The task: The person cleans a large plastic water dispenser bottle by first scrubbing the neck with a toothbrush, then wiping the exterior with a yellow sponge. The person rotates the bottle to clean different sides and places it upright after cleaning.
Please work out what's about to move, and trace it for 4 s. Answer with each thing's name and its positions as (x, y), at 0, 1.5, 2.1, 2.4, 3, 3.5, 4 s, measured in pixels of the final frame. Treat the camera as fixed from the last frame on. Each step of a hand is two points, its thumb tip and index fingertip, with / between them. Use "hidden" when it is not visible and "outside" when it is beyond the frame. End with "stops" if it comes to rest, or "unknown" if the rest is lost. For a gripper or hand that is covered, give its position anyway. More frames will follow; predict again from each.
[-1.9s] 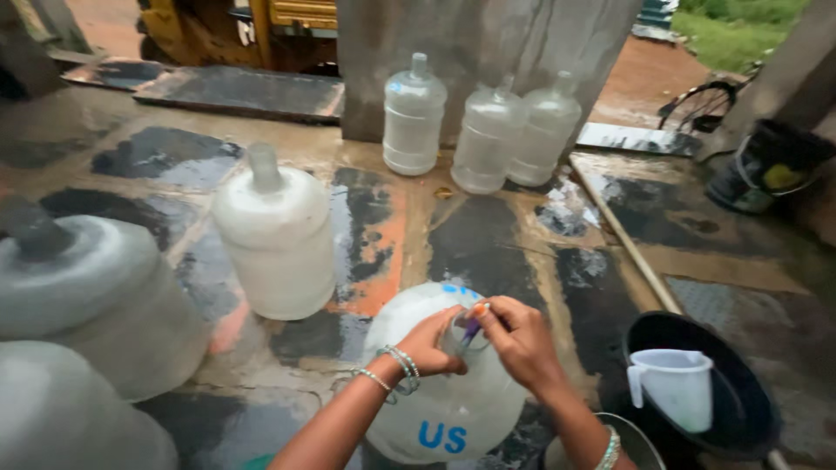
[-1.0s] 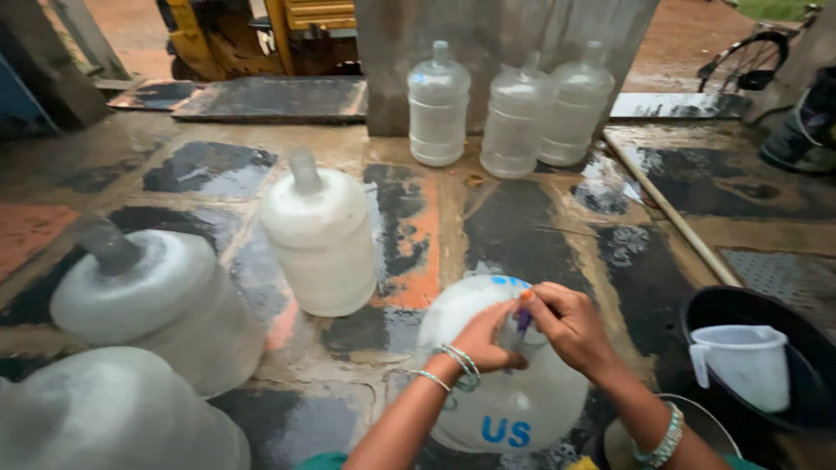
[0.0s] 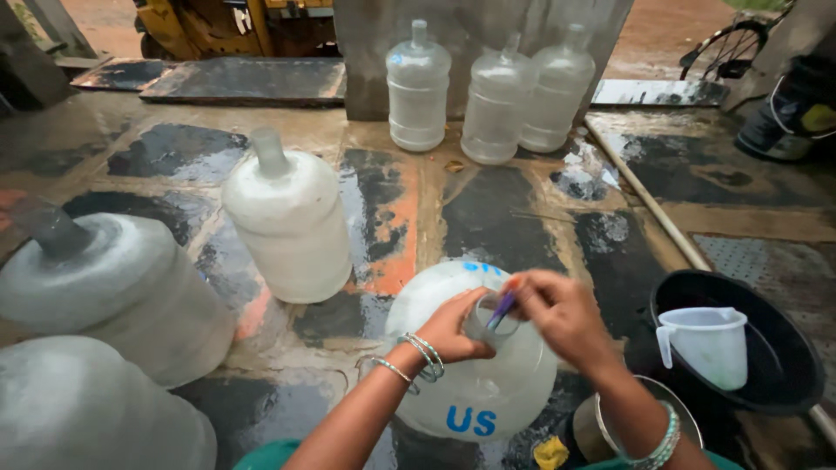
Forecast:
purple toothbrush: (504, 307) (523, 308) (512, 313) (551, 301) (540, 315) (557, 306) (556, 306)
left hand: (490, 354)/(496, 301) (506, 361)/(508, 305) (499, 362)/(504, 307) (499, 365)/(504, 308) (509, 364)/(508, 309) (488, 311)/(501, 303) (482, 298)/(498, 298)
right hand: (517, 279)/(504, 286) (535, 283)/(526, 288) (522, 282)/(512, 293) (607, 250)/(585, 269) (576, 275)/(560, 283) (600, 260)/(580, 271) (605, 265)/(578, 278)

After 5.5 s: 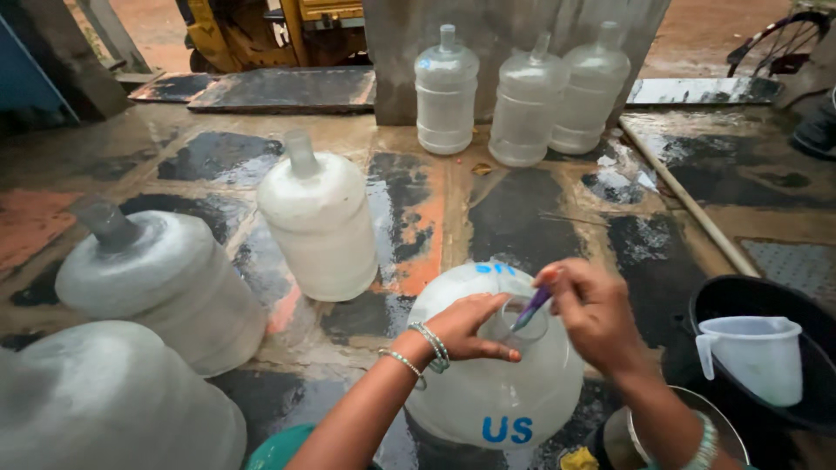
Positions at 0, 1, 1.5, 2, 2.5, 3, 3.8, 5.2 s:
large water bottle with blue US lettering: (496, 355) (490, 357) (479, 351) (491, 360) (486, 354) (488, 367) (489, 360) (496, 363)
purple toothbrush: (534, 305) (518, 323) (508, 324) (518, 321) (527, 309) (517, 320) (573, 312) (542, 321)
left hand: (514, 361)/(521, 308) (519, 365)/(521, 302) (508, 358)/(515, 292) (527, 363)/(517, 314) (520, 344)/(503, 292) (514, 376)/(535, 300) (508, 365)/(523, 321) (500, 357)/(527, 319)
right hand: (551, 269)/(538, 282) (523, 287)/(521, 293) (517, 309)/(502, 294) (520, 310)/(517, 300) (522, 297)/(523, 294) (532, 286)/(520, 302) (611, 283)/(587, 294) (547, 291)/(541, 302)

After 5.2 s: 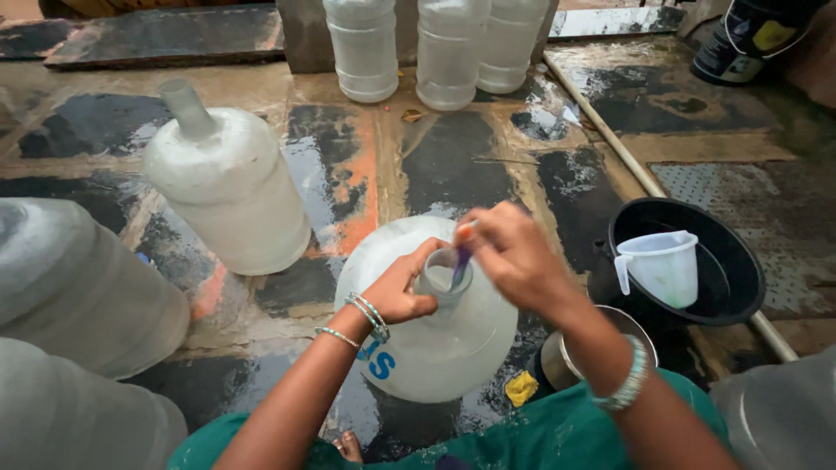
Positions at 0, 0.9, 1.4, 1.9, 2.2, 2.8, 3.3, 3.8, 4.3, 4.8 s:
large water bottle with blue US lettering: (427, 309) (429, 308) (430, 305) (431, 304) (430, 306) (435, 309) (437, 311) (434, 310) (430, 307) (454, 303)
purple toothbrush: (462, 261) (467, 258) (485, 250) (488, 251) (469, 260) (474, 258) (466, 273) (463, 279) (457, 277) (456, 289)
left hand: (431, 303)/(454, 261) (451, 327)/(446, 224) (453, 301)/(444, 238) (450, 303)/(446, 245) (451, 304)/(446, 245) (455, 312)/(456, 256) (455, 318)/(462, 259) (472, 322)/(453, 244) (463, 316)/(452, 239) (484, 302)/(462, 242)
right hand: (465, 231)/(461, 243) (478, 224)/(473, 238) (509, 224)/(499, 232) (512, 224)/(502, 231) (485, 224)/(479, 231) (486, 219)/(477, 230) (460, 238)/(465, 256) (449, 252)/(461, 256) (439, 247)/(448, 258) (442, 249)/(457, 258)

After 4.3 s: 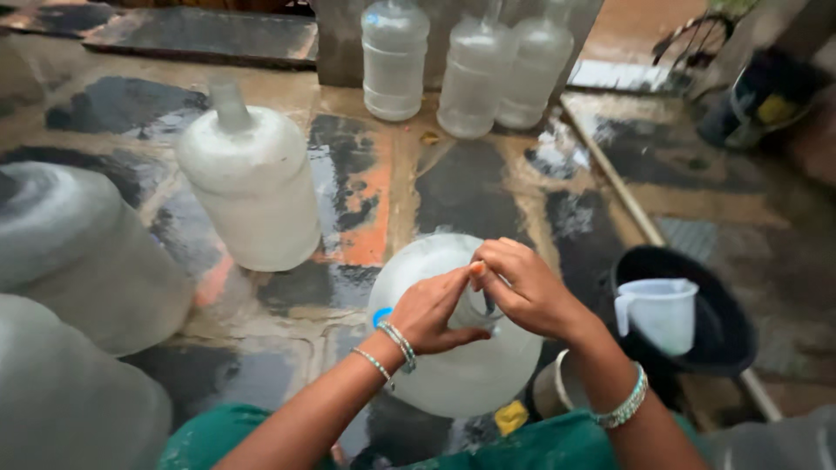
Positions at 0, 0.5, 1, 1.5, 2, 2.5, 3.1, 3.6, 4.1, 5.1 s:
large water bottle with blue US lettering: (455, 325) (477, 323) (464, 335) (466, 340) (475, 327) (436, 325) (451, 319) (449, 322) (451, 318) (456, 320)
purple toothbrush: (487, 298) (486, 309) (484, 321) (474, 314) (465, 306) (456, 299) (468, 301) (469, 297) (476, 282) (498, 284)
left hand: (486, 337)/(480, 261) (507, 325)/(489, 264) (469, 354)/(486, 307) (476, 356)/(496, 304) (512, 343)/(495, 284) (450, 342)/(456, 297) (462, 334)/(479, 285) (462, 334)/(480, 273) (463, 329)/(478, 264) (467, 331)/(484, 283)
right hand: (473, 267)/(480, 279) (476, 269)/(487, 279) (470, 286)/(479, 296) (469, 286)/(477, 291) (485, 275)/(496, 286) (458, 283)/(458, 282) (472, 278)/(473, 279) (477, 276)/(479, 277) (489, 253)/(485, 255) (523, 253)/(512, 257)

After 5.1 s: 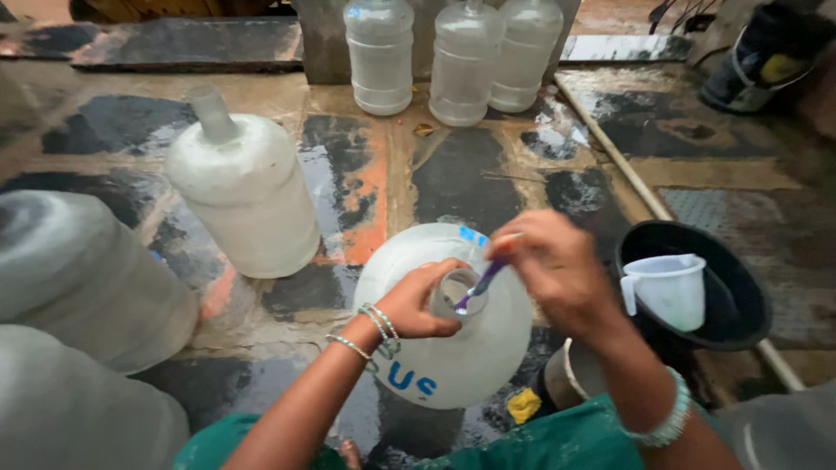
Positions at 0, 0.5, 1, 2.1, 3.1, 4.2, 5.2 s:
large water bottle with blue US lettering: (444, 316) (454, 317) (449, 319) (439, 308) (469, 258) (457, 276) (400, 322)
purple toothbrush: (486, 278) (498, 287) (501, 290) (607, 245) (609, 358) stops
yellow sponge: (524, 405) (524, 405) (524, 405) (524, 405) (520, 394) (578, 368) (454, 259)
left hand: (454, 326)/(472, 277) (463, 333)/(483, 285) (458, 333)/(481, 287) (445, 326)/(470, 280) (458, 298)/(470, 250) (445, 314)/(461, 267) (417, 302)/(419, 264)
right hand: (510, 249)/(498, 252) (512, 254)/(511, 273) (529, 262)/(524, 281) (689, 228)/(664, 248) (540, 396)/(528, 378) (580, 358)/(583, 358) (458, 267)/(462, 245)

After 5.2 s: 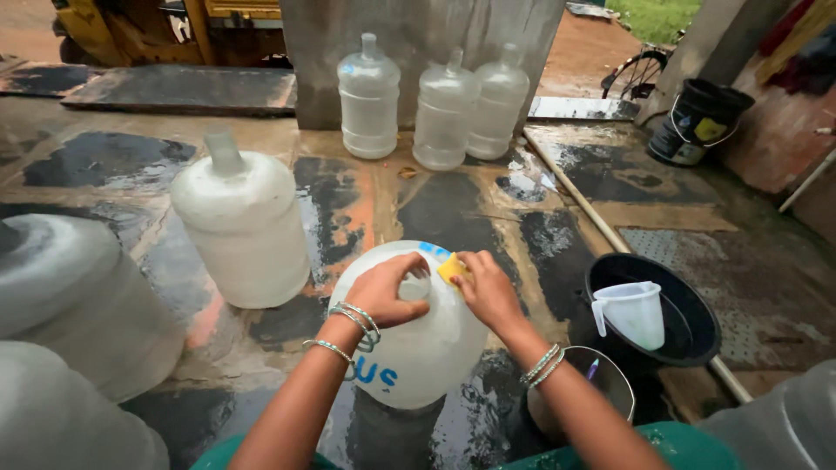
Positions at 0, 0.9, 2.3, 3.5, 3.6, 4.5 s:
large water bottle with blue US lettering: (408, 324) (390, 315) (373, 317) stops
yellow sponge: (452, 270) (390, 323) (423, 293) (418, 306) (419, 310) (420, 292)
left hand: (423, 304)/(423, 271) (381, 270)/(369, 256) (350, 260)/(325, 254) (316, 268)/(301, 253) (311, 273)/(295, 260) (308, 271)/(293, 263)
right hand: (456, 278)/(459, 258) (390, 381)/(387, 324) (414, 333)/(427, 293) (425, 329)/(425, 300) (417, 341)/(417, 307) (422, 300)/(421, 286)

